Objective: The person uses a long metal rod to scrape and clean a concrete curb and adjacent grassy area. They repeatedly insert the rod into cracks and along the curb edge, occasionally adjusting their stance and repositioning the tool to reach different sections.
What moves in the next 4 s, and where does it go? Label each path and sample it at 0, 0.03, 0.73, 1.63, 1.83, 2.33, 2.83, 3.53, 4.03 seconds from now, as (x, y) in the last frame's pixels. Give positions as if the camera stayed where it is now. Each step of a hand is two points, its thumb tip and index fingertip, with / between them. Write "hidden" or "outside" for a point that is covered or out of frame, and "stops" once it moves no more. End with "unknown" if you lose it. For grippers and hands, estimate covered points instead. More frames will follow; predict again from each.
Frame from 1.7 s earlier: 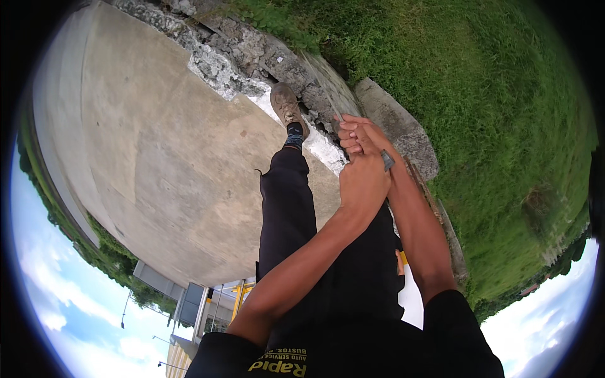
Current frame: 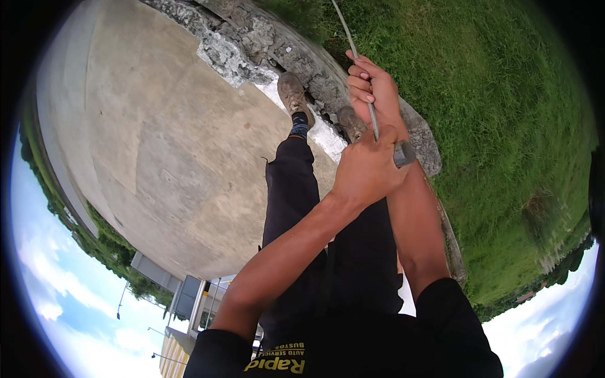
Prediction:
long metal rod with pipe T-handle: (359, 64) (361, 62) (385, 90) (354, 110) (343, 108) (339, 75) (382, 69) (442, 108) (507, 131)
left hand: (407, 155)/(391, 144) (403, 160)/(388, 148) (369, 161)/(369, 134) (382, 150)/(356, 124) (368, 123)/(342, 110) (371, 91)/(352, 83) (377, 115)/(369, 91) (389, 180)/(404, 155) (417, 254)/(437, 222)
right hand: (358, 63)/(348, 55) (363, 65)/(354, 56) (382, 98)/(377, 99) (356, 114)/(350, 114) (341, 105)/(341, 110) (337, 67)/(332, 68) (377, 74)/(375, 69) (425, 118)/(425, 117) (469, 148)/(462, 141)

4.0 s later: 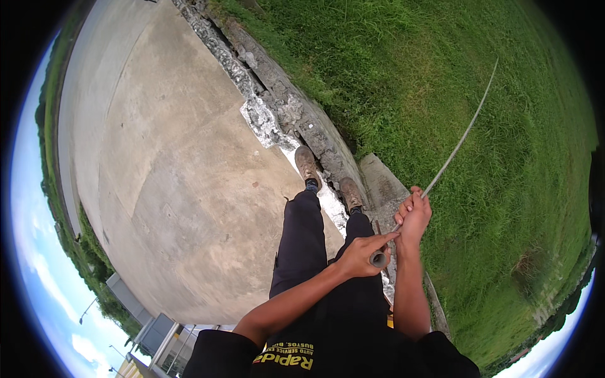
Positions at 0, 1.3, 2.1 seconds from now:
long metal rod with pipe T-handle: (437, 178) (275, 208) (334, 300)
left hand: (388, 254)/(397, 230) (202, 212)/(206, 202) (215, 207)/(221, 189)
right hand: (416, 191)/(413, 188) (284, 241)/(281, 235) (342, 322)/(350, 329)

